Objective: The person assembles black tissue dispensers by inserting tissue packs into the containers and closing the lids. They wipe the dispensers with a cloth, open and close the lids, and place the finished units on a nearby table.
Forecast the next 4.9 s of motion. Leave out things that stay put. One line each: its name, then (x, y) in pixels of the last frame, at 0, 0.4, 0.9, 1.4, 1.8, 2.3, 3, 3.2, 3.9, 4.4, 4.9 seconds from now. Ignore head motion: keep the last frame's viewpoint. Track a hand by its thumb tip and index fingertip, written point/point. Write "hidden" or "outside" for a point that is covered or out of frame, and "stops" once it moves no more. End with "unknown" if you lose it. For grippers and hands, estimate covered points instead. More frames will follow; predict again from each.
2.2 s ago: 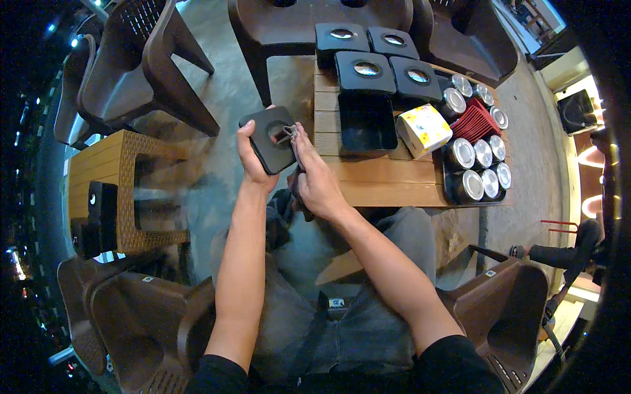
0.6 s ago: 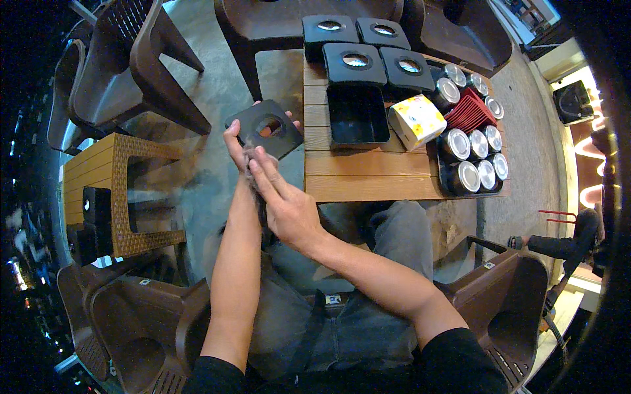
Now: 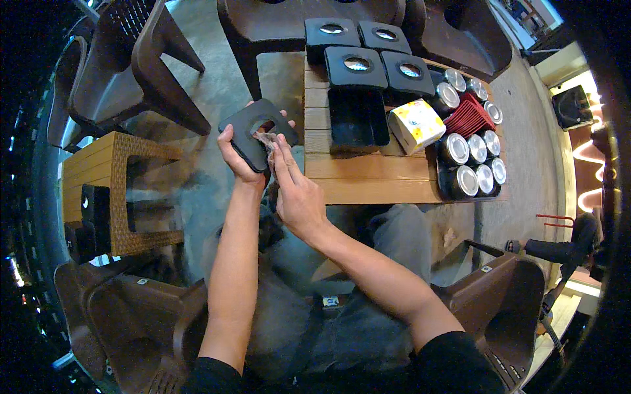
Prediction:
black dispenser lid with oval hole: (257, 132) (251, 133) (252, 134) (272, 138) (273, 138) (259, 126) (260, 132) (267, 132) (267, 131) (258, 131) (257, 126)
brownish-purple cleaning cloth: (271, 172) (283, 149) (275, 142) (289, 183) (297, 197) (270, 173) (281, 204) (280, 171) (277, 162) (291, 138) (270, 193)
left hand: (225, 125)/(259, 101) (217, 128)/(256, 101) (222, 132)/(255, 107) (227, 127)/(252, 106) (245, 122)/(285, 110) (248, 123)/(245, 96) (237, 118)/(248, 101) (226, 119)/(252, 99) (207, 122)/(250, 93) (198, 121)/(247, 89) (200, 118)/(241, 90)
right hand: (289, 180)/(279, 140) (297, 169)/(294, 126) (292, 173)/(283, 127) (293, 167)/(292, 123) (301, 166)/(299, 124) (287, 179)/(269, 146) (290, 184)/(287, 142) (288, 186)/(290, 144) (288, 178)/(286, 140) (298, 164)/(298, 126) (286, 177)/(275, 138)

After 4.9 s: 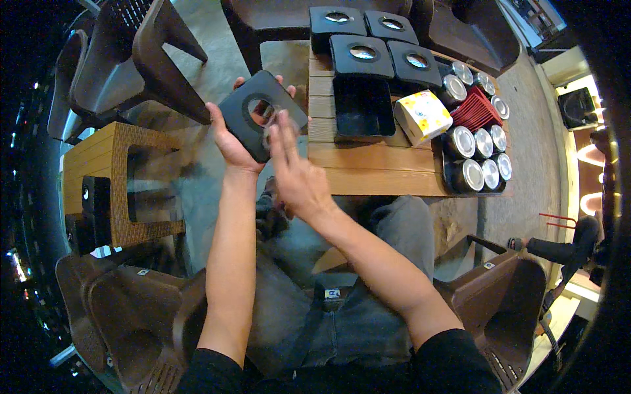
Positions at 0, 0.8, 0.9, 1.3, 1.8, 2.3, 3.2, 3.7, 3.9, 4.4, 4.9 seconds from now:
black dispenser lid with oval hole: (259, 113) (266, 122) (261, 121) (263, 123) (259, 123) (264, 123) (257, 116) (261, 118) (270, 117) stops
brownish-purple cleaning cloth: (272, 182) (294, 171) (278, 173) (287, 174) (272, 184) (290, 160) (266, 171) (280, 148) (257, 192) (260, 191) (295, 176)
left hand: (201, 105)/(244, 77) (224, 104)/(251, 90) (223, 106)/(244, 94) (232, 105)/(251, 91) (220, 110)/(247, 98) (212, 109)/(256, 85) (233, 120)/(259, 78) (232, 123)/(264, 77) (233, 121)/(265, 76) (232, 121)/(270, 87) (238, 116)/(275, 82)
right hand: (288, 167)/(278, 127) (295, 163)/(290, 118) (291, 174)/(279, 128) (295, 168)/(288, 121) (287, 189)/(273, 139) (301, 161)/(291, 113) (280, 168)/(266, 136) (290, 159)/(284, 123) (266, 182)/(252, 150) (267, 176)/(256, 145) (303, 149)/(295, 118)

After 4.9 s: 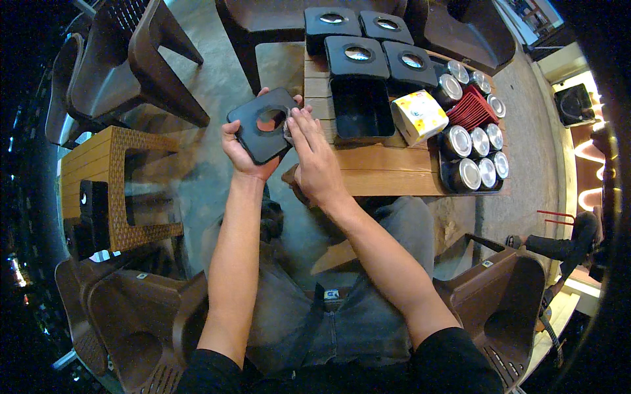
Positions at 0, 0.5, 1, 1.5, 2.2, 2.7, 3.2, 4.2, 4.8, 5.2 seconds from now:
brownish-purple cleaning cloth: (292, 178) (312, 174) (308, 170) (300, 176) (288, 157) (293, 158) (285, 161) (292, 157) (279, 167) (297, 175)
left hand: (233, 119)/(271, 85) (230, 124)/(284, 79) (219, 127)/(264, 70) (243, 114)/(273, 79) (235, 116)/(254, 86) (238, 113)/(254, 87) (227, 112)/(247, 94) (232, 112)/(259, 97) (238, 110)/(263, 96) (228, 106)/(264, 91)
right hand: (299, 151)/(290, 120) (343, 131)/(338, 127) (315, 128)/(319, 121) (299, 140)/(298, 127) (284, 164)/(275, 143) (285, 166)/(289, 127) (282, 167)/(272, 129) (290, 164)/(286, 127) (284, 170)/(276, 131) (294, 144)/(303, 124)

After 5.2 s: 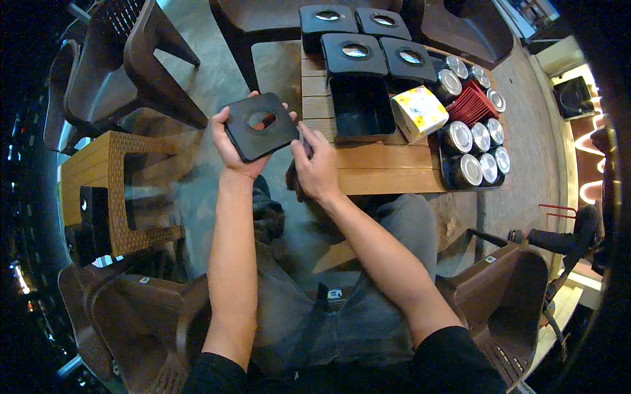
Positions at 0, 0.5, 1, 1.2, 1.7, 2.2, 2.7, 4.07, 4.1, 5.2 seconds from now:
black dispenser lid with oval hole: (259, 125) (260, 125) (264, 124) (260, 123) (266, 122) (264, 126) (262, 129) (268, 130) (268, 131) (278, 134)
brownish-purple cleaning cloth: (297, 175) (297, 174) (280, 188) (283, 188) (297, 177) (299, 172) (297, 172) (300, 174) stops
left hand: (225, 107)/(261, 91) (228, 107)/(261, 91) (228, 116)/(244, 97) (216, 117)/(231, 97) (225, 109)/(253, 83) (206, 105)/(258, 80) (209, 120)/(257, 95) (228, 111)/(276, 100) (229, 111)/(275, 100) (242, 107)/(290, 102)
right hand: (293, 144)/(301, 123) (297, 134)/(298, 135) (273, 163)/(272, 157) (285, 154)/(283, 154) (300, 132)/(305, 132) (308, 127)/(313, 127) (299, 132)/(300, 124) (303, 131)/(305, 133) (299, 135)/(301, 136) (297, 135)/(301, 139)

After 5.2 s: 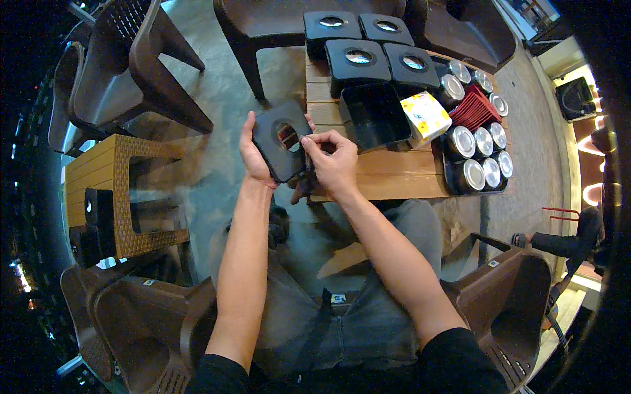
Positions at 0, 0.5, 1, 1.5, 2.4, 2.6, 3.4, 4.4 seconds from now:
black dispenser lid with oval hole: (283, 140) (271, 136) (271, 129) (310, 147) (304, 138) (303, 139) (326, 213) (328, 164)
brownish-purple cleaning cloth: (305, 184) (302, 188) (306, 176) (400, 155) (393, 189) stops
yellow and white tissue pack: (426, 117) (426, 117) (426, 117) (426, 117) (422, 115) (425, 116) (394, 105) (368, 123)
left hand: (247, 113)/(295, 108) (232, 120)/(274, 104) (235, 113)/(277, 95) (295, 130)/(289, 126) (283, 128)/(272, 122) (280, 128)/(277, 124) (359, 185)/(365, 194) (314, 118)/(321, 112)
right hand: (302, 141)/(305, 145) (294, 148)/(299, 154) (316, 129)/(320, 134) (477, 116)/(475, 118) (413, 138)/(446, 110) (417, 131)/(453, 110) (403, 129)/(424, 87) (363, 152)/(366, 110)

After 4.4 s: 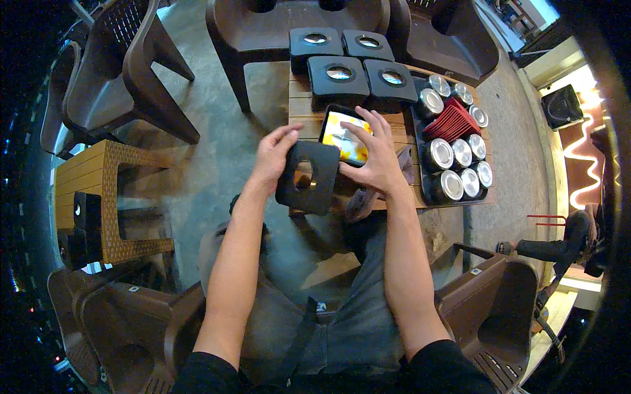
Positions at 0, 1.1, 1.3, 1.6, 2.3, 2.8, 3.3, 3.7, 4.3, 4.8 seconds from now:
black dispenser lid with oval hole: (308, 176) (339, 139) (338, 141) (338, 142) (330, 143) (319, 145) (204, 144) (79, 196) (66, 210) (63, 212)
black dispenser container: (345, 138) (345, 138) (345, 138) (345, 138) (328, 170) (310, 173) (188, 178) (89, 215) (80, 215) (77, 212)
yellow and white tissue pack: (346, 137) (339, 139) (339, 139) (339, 139) (330, 140) (325, 143) (215, 135) (79, 191) (65, 210) (60, 214)
left hand: (295, 132)/(302, 127) (306, 137)/(301, 127) (306, 139)/(302, 129) (306, 143)/(301, 128) (308, 142)/(302, 112) (305, 139)/(297, 116) (201, 128)/(191, 130) (83, 191)/(78, 187) (76, 208)/(67, 206) (68, 208)/(58, 206)
right hand: (341, 165)/(345, 124) (338, 180)/(355, 109) (337, 183)/(354, 110) (336, 182)/(356, 113) (322, 181)/(351, 114) (331, 145)/(347, 113) (261, 131)/(265, 116) (100, 179)/(119, 174) (81, 207)/(97, 187) (155, 173)/(155, 158)

